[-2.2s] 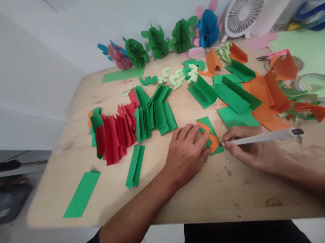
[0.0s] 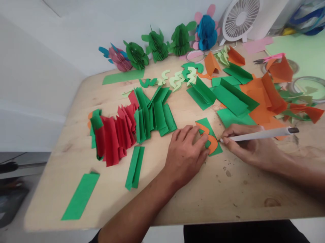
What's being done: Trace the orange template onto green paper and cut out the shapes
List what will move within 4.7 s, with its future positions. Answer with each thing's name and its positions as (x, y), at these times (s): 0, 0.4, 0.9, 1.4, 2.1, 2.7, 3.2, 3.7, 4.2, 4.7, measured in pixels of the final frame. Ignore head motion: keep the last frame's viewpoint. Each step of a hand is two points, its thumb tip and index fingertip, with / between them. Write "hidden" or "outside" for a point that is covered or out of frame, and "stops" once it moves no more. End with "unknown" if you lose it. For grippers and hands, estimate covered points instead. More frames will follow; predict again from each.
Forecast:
white pen: (259, 135) (259, 135) (258, 139) (258, 143) (256, 146) (257, 146) (259, 141) (268, 146) (254, 159) (253, 162)
right hand: (223, 139)/(224, 143) (223, 142)/(225, 146) (222, 145)/(223, 150) (221, 148)/(221, 153) (220, 149)/(220, 154) (219, 151)/(219, 154) (221, 146)/(222, 151) (223, 144)/(220, 145) (221, 147)/(209, 143) (222, 146)/(210, 146)

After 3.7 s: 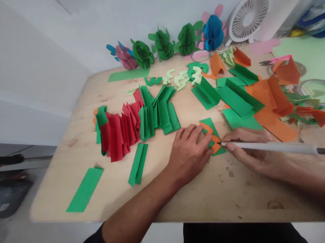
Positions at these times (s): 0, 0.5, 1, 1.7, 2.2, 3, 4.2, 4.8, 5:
white pen: (273, 147) (259, 160) (257, 163) (256, 165) (257, 166) stops
left hand: (211, 149)/(211, 138) (212, 150)/(209, 139) (210, 151)/(210, 140) (210, 150)/(209, 138) (209, 150)/(209, 138) (208, 149)/(208, 140) (206, 148)/(208, 139) stops
right hand: (227, 144)/(224, 145) (225, 147)/(213, 143) (226, 146)/(214, 145) stops

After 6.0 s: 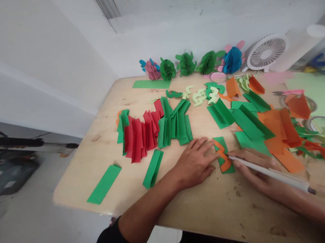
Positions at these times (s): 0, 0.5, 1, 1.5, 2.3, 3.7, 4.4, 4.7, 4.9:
white pen: (271, 173) (252, 151) (248, 153) (246, 154) (249, 155) (252, 159) (253, 160) (255, 161) (253, 163)
right hand: (237, 162)/(227, 158) (224, 147)/(221, 146) (221, 148)/(219, 146) (222, 147)/(219, 147) (223, 148)/(220, 149) (227, 150)/(224, 153) (227, 151)/(225, 155) (228, 150)/(225, 153) (228, 151)/(222, 150)

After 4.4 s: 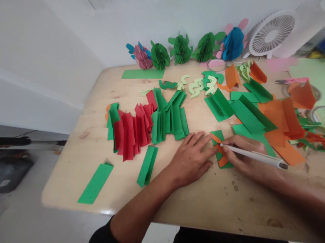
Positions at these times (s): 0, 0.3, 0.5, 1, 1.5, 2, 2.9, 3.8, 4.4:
white pen: (254, 155) (256, 156) (254, 158) (252, 159) (255, 148) (253, 147) (256, 149) stops
right hand: (227, 146)/(224, 150) (227, 145)/(224, 148) (227, 146)/(221, 145) (225, 147)/(219, 145) (223, 145)/(220, 147) (222, 145)/(220, 148) (224, 144)/(222, 147) (224, 143)/(222, 146) (226, 144)/(225, 147)

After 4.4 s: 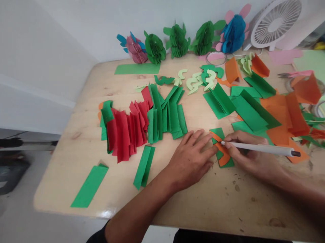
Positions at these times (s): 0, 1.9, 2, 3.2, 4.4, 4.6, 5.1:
white pen: (261, 148) (270, 161) (259, 164) (256, 192) (272, 162) (269, 161) (264, 161)
left hand: (211, 162)/(218, 149) (211, 164)/(220, 150) (211, 164)/(219, 150) (214, 174)/(218, 160) (208, 180)/(221, 167) stops
right hand: (227, 143)/(226, 146) (234, 146)/(223, 144) (233, 152)/(223, 151) (236, 168)/(223, 160) (232, 156)/(227, 153) (230, 154)/(226, 153) (227, 154)/(224, 153)

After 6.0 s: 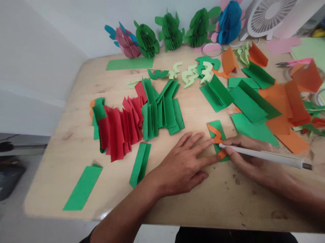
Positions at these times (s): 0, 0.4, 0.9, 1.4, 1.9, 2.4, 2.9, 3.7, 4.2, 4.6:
white pen: (265, 156) (267, 156) (269, 158) (271, 159) (273, 160) (274, 161) (276, 161) (273, 163) (270, 163) (270, 162)
right hand: (227, 147)/(224, 148) (229, 147)/(226, 149) (231, 147)/(228, 149) (231, 148)/(228, 150) (232, 148)/(230, 152) (233, 149)/(232, 153) (233, 150)/(232, 155) (230, 154)/(229, 156) (228, 155)/(226, 158) (229, 155)/(226, 158)

